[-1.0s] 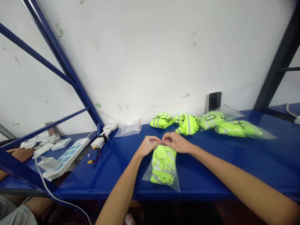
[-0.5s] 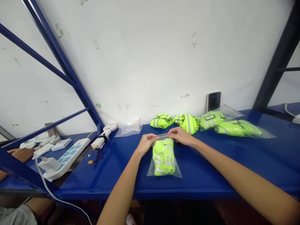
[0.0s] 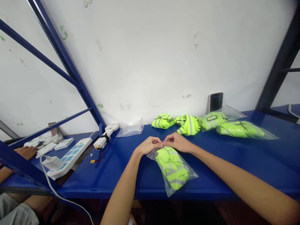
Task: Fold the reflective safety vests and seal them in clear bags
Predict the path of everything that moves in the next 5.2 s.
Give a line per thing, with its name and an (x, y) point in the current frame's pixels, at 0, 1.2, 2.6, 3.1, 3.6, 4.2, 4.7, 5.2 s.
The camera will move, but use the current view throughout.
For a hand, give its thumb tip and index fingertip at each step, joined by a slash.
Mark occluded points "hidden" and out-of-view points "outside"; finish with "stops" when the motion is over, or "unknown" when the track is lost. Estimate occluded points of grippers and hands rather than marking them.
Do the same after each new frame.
clear bag with reflective vest: (172, 167) (175, 165) (172, 169) (247, 154) (253, 152) stops
neon reflective safety vest: (189, 124) (189, 124) (189, 124) (189, 124) (189, 124) (179, 134) (172, 140) (153, 137)
left hand: (164, 146)/(163, 147) (165, 139)/(162, 146) (170, 144)/(158, 149) (165, 139)/(160, 147) (167, 143)/(170, 142) (157, 137)/(160, 136) (167, 149)/(165, 135) unknown
right hand: (164, 143)/(164, 146) (164, 138)/(165, 141) (169, 144)/(170, 147) (269, 153)/(261, 147) unknown

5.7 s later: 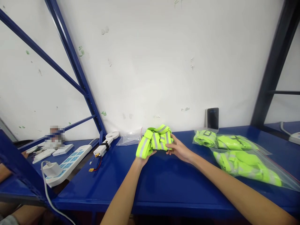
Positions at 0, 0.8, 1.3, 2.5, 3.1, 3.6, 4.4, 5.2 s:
neon reflective safety vest: (155, 141) (157, 142) (154, 148) (152, 142) (150, 145) (149, 138) (161, 135) (165, 153)
left hand: (144, 139)/(148, 139) (163, 151)/(165, 139) (154, 156)/(148, 140) (154, 147)/(150, 136) (148, 146)/(144, 135) (138, 133)/(136, 119) (135, 128)/(131, 119) (161, 144)/(155, 131)
right hand: (166, 145)/(167, 132) (165, 148)/(161, 143) (168, 139)/(167, 131) (173, 142)/(173, 135) (165, 152)/(164, 147) (162, 154)/(165, 152) (177, 121)/(177, 120) (165, 140)/(163, 134)

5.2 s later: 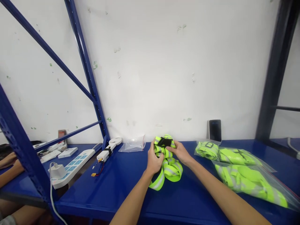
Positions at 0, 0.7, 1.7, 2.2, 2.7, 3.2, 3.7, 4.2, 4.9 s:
neon reflective safety vest: (166, 161) (166, 164) (167, 163) (167, 166) (167, 160) (162, 156) (161, 158) (163, 154) (171, 148)
left hand: (163, 152)/(158, 138) (158, 148)/(158, 148) (162, 147)/(163, 142) (161, 145)/(164, 142) (162, 148)/(160, 142) (161, 150)/(154, 139) (158, 151)/(156, 145) (160, 153)/(155, 141) (172, 155)/(172, 154)
right hand: (167, 148)/(165, 142) (174, 151)/(166, 138) (171, 144)/(171, 138) (169, 145)/(168, 138) (170, 143)/(167, 139) (164, 154)/(163, 148) (166, 149)/(162, 144) (168, 148)/(168, 144) (174, 144)/(179, 137)

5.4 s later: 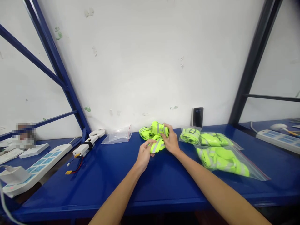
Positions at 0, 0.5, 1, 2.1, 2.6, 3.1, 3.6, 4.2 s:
neon reflective safety vest: (158, 137) (151, 141) (148, 147) (143, 154) (147, 143) (148, 144) (148, 146) (150, 146)
left hand: (155, 143)/(155, 140) (150, 142)/(148, 137) (142, 140)/(142, 134) unknown
right hand: (163, 134)/(163, 126) (155, 144)/(150, 135) (157, 150)/(148, 141) (144, 154)/(140, 141) (148, 146)/(151, 135) (148, 142)/(151, 137) (148, 144)/(152, 145) (151, 142)/(152, 138)

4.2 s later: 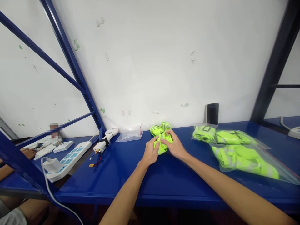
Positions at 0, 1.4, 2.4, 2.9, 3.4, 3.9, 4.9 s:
neon reflective safety vest: (162, 143) (162, 145) (160, 146) (160, 147) (162, 144) (167, 134) (168, 138)
clear zip bag: (130, 133) (130, 133) (130, 133) (130, 133) (132, 133) (143, 137) (150, 142)
left hand: (160, 142)/(162, 137) (159, 142)/(160, 137) (151, 137)/(155, 135) (150, 134)/(157, 131) (142, 134)/(140, 131) (154, 140)/(156, 137) (165, 149)/(157, 131)
right hand: (163, 139)/(164, 135) (166, 138)/(159, 140) (155, 149)/(154, 139) (157, 147)/(156, 145) (162, 140)/(162, 139) (170, 130)/(170, 129) (166, 137)/(166, 135)

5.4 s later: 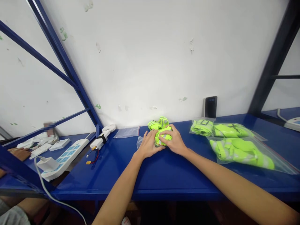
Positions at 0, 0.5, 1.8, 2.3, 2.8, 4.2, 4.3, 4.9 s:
neon reflective safety vest: (162, 137) (158, 137) (148, 141) (149, 142) (151, 144) (154, 149) stops
clear zip bag: (145, 142) (144, 142) (149, 141) (150, 143) (153, 144) (154, 149) stops
left hand: (165, 148)/(160, 131) (159, 145)/(158, 131) unknown
right hand: (161, 137)/(160, 135) (160, 142)/(157, 129) (169, 129)/(168, 135) (162, 141)/(159, 134) (161, 134)/(161, 131) (161, 134)/(160, 136) (161, 134)/(160, 135) (161, 133)/(163, 137)

